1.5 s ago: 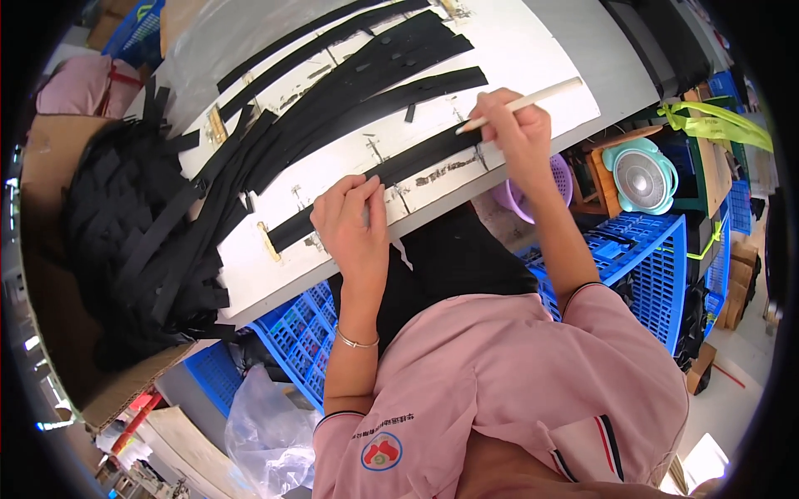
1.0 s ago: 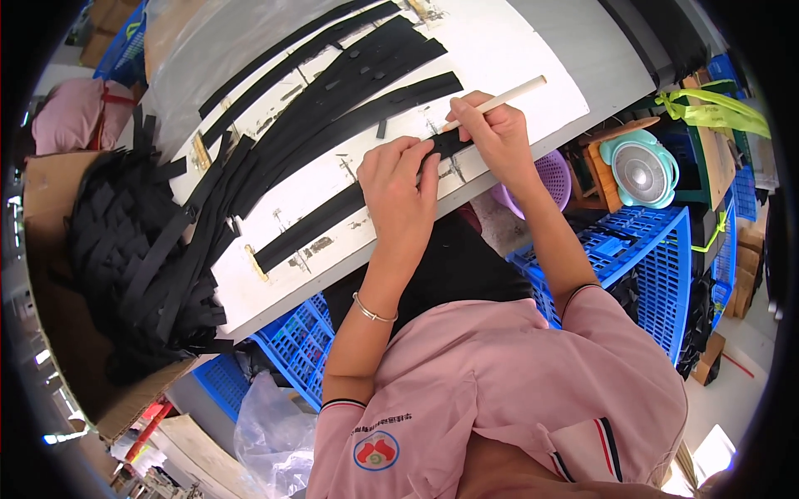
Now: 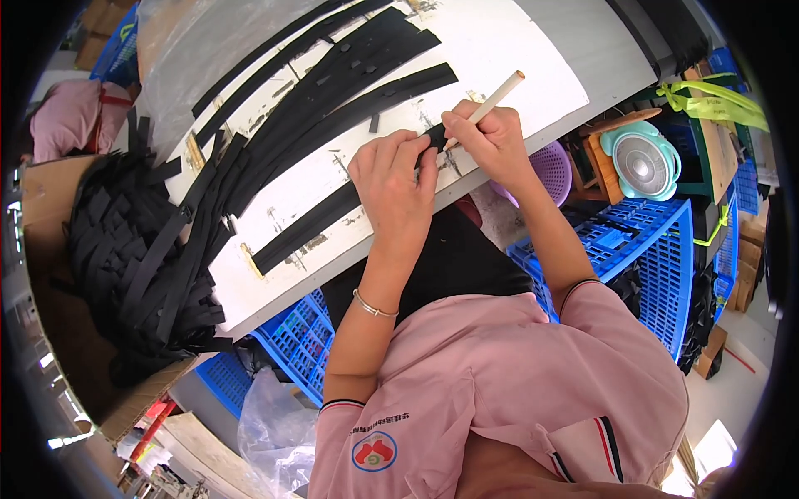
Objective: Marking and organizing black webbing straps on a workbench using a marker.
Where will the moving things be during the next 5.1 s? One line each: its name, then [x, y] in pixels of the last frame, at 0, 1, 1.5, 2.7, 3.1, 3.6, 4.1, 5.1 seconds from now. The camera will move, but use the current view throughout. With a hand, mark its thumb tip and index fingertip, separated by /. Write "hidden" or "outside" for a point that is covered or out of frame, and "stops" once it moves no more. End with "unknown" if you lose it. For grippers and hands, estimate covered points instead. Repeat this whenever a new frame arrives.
white marking pencil: [484, 110] [410, 92] [443, 119] [446, 197] [500, 160] [502, 159] [330, 194] [332, 200]
black strap: [353, 197] [308, 149] [326, 128] [329, 119] stops
black strap: hidden hidden [264, 214] [323, 209] [360, 181] stops
left hand: [430, 154]/[423, 145] [213, 200]/[205, 195] [302, 197]/[295, 193] [397, 195]/[382, 169] [344, 241]/[305, 220] [335, 254]/[293, 237] stops
right hand: [443, 119]/[447, 133] [378, 105]/[390, 75] [408, 113]/[413, 90] [425, 195]/[423, 167] [475, 157]/[476, 130] [478, 146]/[472, 121] [295, 210]/[294, 211] [306, 223]/[311, 232]

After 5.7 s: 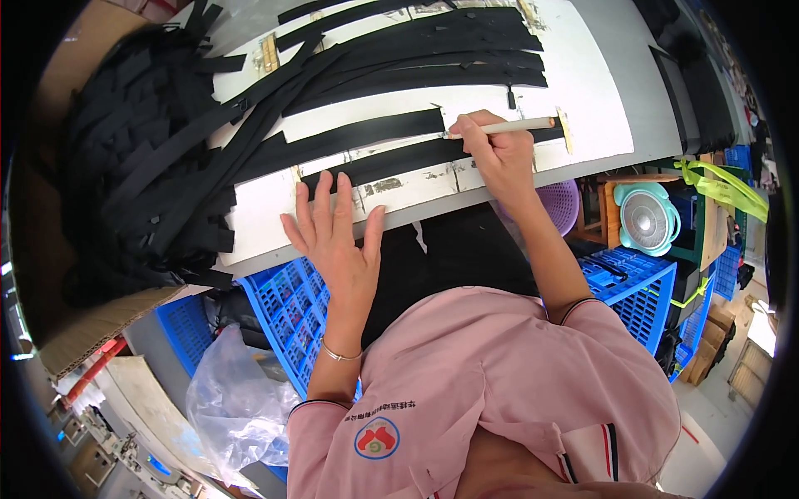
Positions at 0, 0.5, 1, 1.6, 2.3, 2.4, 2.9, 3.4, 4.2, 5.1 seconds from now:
white marking pencil: [499, 127] [498, 130] [491, 134] [533, 181] [557, 126] [555, 126] [565, 130] [573, 131] [526, 111] [561, 174]
black strap: [432, 152] [432, 152] [432, 152] [432, 152] [432, 152] [432, 152] [432, 152] [432, 152] [441, 106] [422, 93]
black strap: [330, 142] [330, 142] [330, 142] [330, 142] [330, 142] [330, 142] [330, 142] [330, 142] [319, 132] [432, 145]
left hand: [378, 210]/[345, 180] [437, 158]/[435, 149] [434, 159]/[433, 150] [429, 158]/[431, 146] [504, 146]/[505, 136] [504, 146]/[505, 136] [506, 146]/[505, 136] [498, 147]/[497, 122] [353, 119]/[344, 110] [427, 185]/[419, 157]
right hand: [462, 121]/[455, 131] [463, 120]/[457, 130] [457, 141]/[454, 152] [518, 157]/[526, 133] [532, 115]/[520, 120] [531, 116]/[519, 121] [536, 118]/[527, 128] [544, 120]/[530, 130] [492, 102]/[509, 83] [539, 162]/[549, 137]

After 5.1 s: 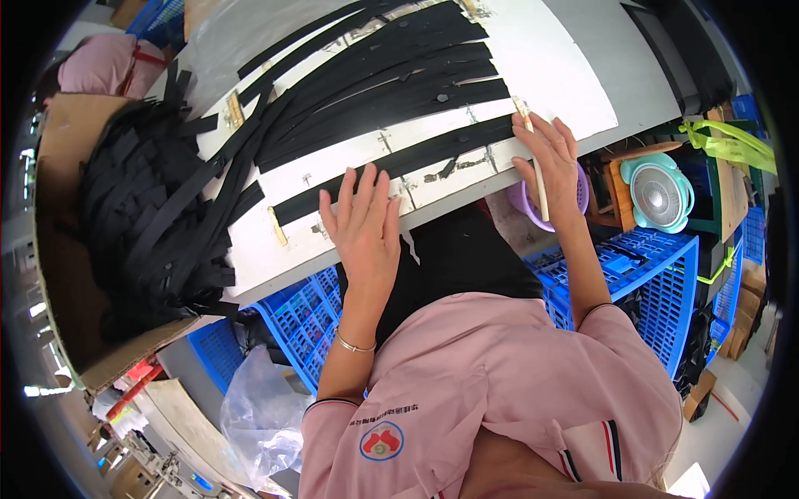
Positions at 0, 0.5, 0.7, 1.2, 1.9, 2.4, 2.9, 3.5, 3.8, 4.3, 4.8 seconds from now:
white marking pencil: [537, 166] [547, 162] [548, 158] [376, 162] [376, 172] [384, 169] [456, 130] [452, 136] [443, 139] [533, 107] [517, 109]
left hand: [395, 204]/[383, 178] [362, 232]/[327, 205] [364, 231]/[317, 208] [369, 228]/[321, 207] unknown
right hand: [513, 158]/[516, 130] [526, 148]/[525, 124] [527, 139]/[526, 113] [333, 179]/[328, 177] [338, 193]/[337, 191] [346, 197]/[346, 199] [412, 140]/[411, 147] [412, 152]/[413, 161] [409, 160]/[413, 165] [491, 105]/[485, 115] [479, 109]/[479, 118]

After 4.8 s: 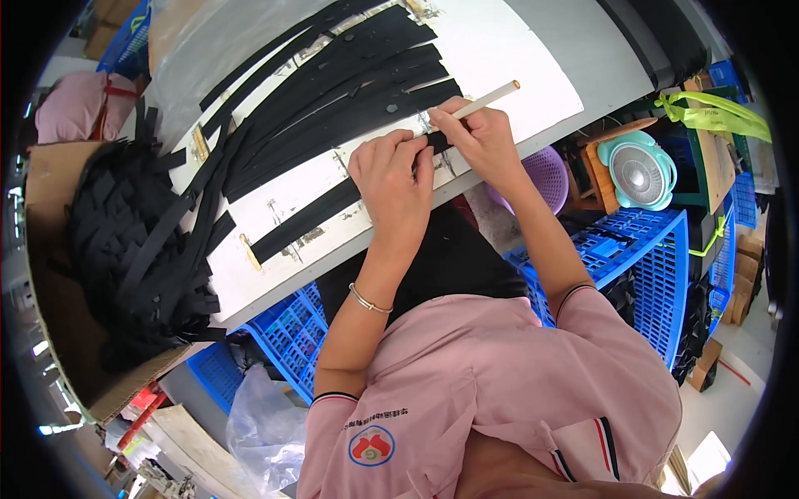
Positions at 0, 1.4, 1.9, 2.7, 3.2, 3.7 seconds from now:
white marking pencil: [473, 107] [400, 85] [434, 131] [459, 174] [506, 165] [499, 164]
black strap: [352, 191] [313, 130] [310, 103] stops
black strap: hidden hidden [358, 147] [332, 207] [364, 181] [357, 184]
left hand: [428, 152]/[422, 145] [229, 173]/[223, 168] [217, 185]/[211, 183] [382, 196]/[381, 183] [365, 229]/[333, 199] [331, 249]/[293, 228]
right hand: [433, 113]/[435, 122] [374, 96]/[382, 61] [406, 117]/[410, 93] [423, 161]/[422, 134] [481, 154]/[480, 133] [472, 141]/[463, 122]

